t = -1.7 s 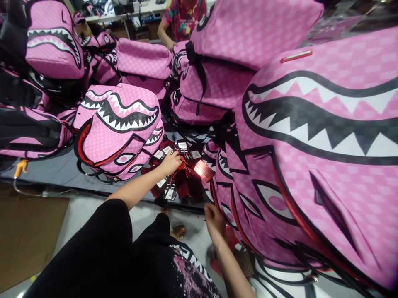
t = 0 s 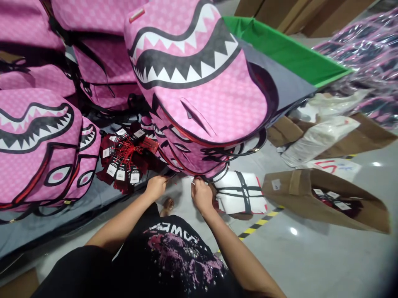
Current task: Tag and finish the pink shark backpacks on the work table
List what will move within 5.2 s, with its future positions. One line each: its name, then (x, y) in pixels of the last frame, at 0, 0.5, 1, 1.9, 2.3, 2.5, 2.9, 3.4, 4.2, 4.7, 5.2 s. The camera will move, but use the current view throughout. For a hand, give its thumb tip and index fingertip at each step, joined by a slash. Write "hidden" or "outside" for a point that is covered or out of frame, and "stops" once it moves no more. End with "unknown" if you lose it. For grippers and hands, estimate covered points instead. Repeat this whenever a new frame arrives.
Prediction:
black hang tag with red string: hidden hidden (183, 190) (188, 191) (194, 193) hidden hidden hidden hidden hidden hidden
left hand: (166, 181)/(170, 179) (179, 184)/(182, 184) (187, 192)/(191, 179) (191, 185)/(193, 184) (195, 188)/(200, 188) (199, 187)/(200, 189) (195, 186)/(194, 187) (194, 186)/(191, 185) (192, 188)/(191, 189) (191, 187)/(190, 186) (191, 186)/(190, 185)
right hand: (193, 185)/(192, 183) (199, 184)/(196, 181) (200, 186)/(200, 188) (199, 183)/(197, 184) (201, 181)/(199, 183) (201, 181)/(198, 183) (198, 182)/(197, 184) (197, 184)/(195, 186) stops

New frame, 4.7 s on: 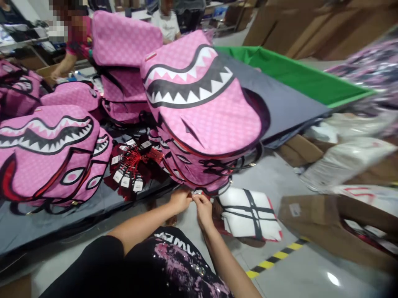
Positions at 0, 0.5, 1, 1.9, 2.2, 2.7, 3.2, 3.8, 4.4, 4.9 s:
black hang tag with red string: hidden hidden hidden hidden (190, 201) (190, 199) (179, 189) hidden hidden hidden
left hand: (191, 198)/(191, 196) (191, 196)/(190, 196) (191, 196)/(189, 195) (189, 195)/(189, 193) (190, 197)/(190, 197) (189, 194)/(189, 194) (173, 180)/(174, 178) (133, 156)/(135, 158) (122, 148)/(122, 151) (168, 170)/(170, 171)

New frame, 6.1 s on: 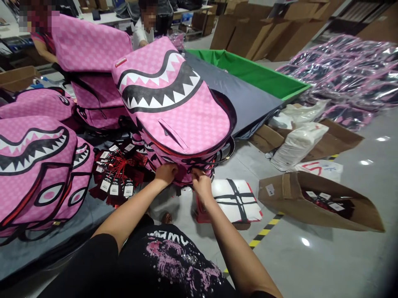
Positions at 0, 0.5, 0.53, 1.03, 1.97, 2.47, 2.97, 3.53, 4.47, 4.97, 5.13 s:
black hang tag with red string: (175, 189) (177, 190) (180, 189) (185, 187) (185, 191) (191, 189) (186, 198) (185, 202) (183, 201) (188, 201) (192, 201)
left hand: (175, 171)/(178, 171) (181, 188)/(186, 172) (180, 189)/(186, 172) (181, 176)/(183, 171) (185, 180)/(190, 178) (192, 181)/(196, 180) (191, 178)/(192, 179) (190, 180)/(191, 182) (191, 180)/(191, 178) stops
right hand: (193, 175)/(189, 169) (200, 179)/(198, 179) (199, 179)/(197, 179) (197, 182)/(195, 183) (195, 175)/(198, 177) (195, 174)/(197, 176) (194, 175)/(192, 175) stops

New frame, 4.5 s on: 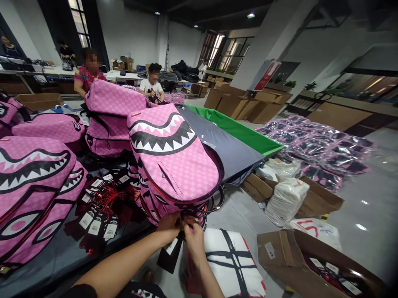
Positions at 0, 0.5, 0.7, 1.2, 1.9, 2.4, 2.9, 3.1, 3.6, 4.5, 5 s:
black hang tag with red string: (170, 252) (175, 253) (179, 254) (185, 247) (180, 248) (179, 250) (175, 253) (173, 256) hidden hidden hidden
left hand: (180, 225)/(181, 223) (182, 225)/(183, 224) (182, 225)/(184, 223) (183, 224)/(184, 223) (182, 224)/(184, 224) (182, 224)/(184, 224) (184, 225)/(185, 226) (184, 225)/(186, 224) (109, 205)/(113, 204) (116, 186)/(116, 189) (104, 185)/(104, 189)
right hand: (185, 222)/(182, 221) (186, 222)/(183, 221) (186, 222)/(184, 221) (186, 222)/(185, 222) (185, 223)/(185, 222) (185, 223)/(185, 223) (185, 223)/(186, 223) (185, 223)/(186, 222) (150, 225)/(149, 221) (119, 193)/(119, 191) (112, 194)/(113, 193)

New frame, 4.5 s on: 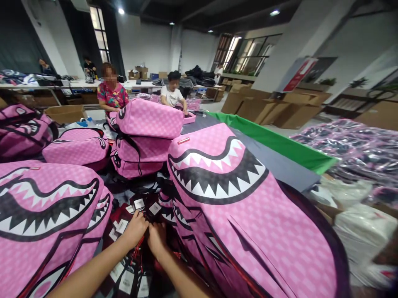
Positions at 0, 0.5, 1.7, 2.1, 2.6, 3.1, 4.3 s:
left hand: (146, 222)/(145, 226) (134, 226)/(133, 229) (208, 292)/(207, 292) (221, 296)/(225, 291) outside outside outside
right hand: (149, 232)/(148, 228) (143, 236)/(143, 232) outside outside outside outside outside

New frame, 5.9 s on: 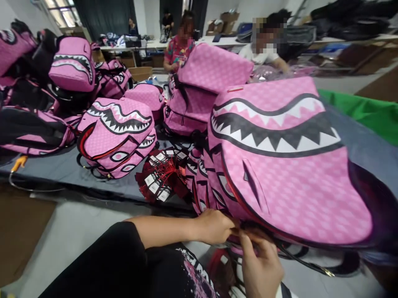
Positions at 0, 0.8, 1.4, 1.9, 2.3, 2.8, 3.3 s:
right hand: (242, 232)/(243, 237) (241, 233)/(244, 236) (242, 235)/(243, 239) (242, 235)/(241, 239) (247, 236)/(243, 241) (254, 238)/(247, 243) (251, 237)/(245, 240)

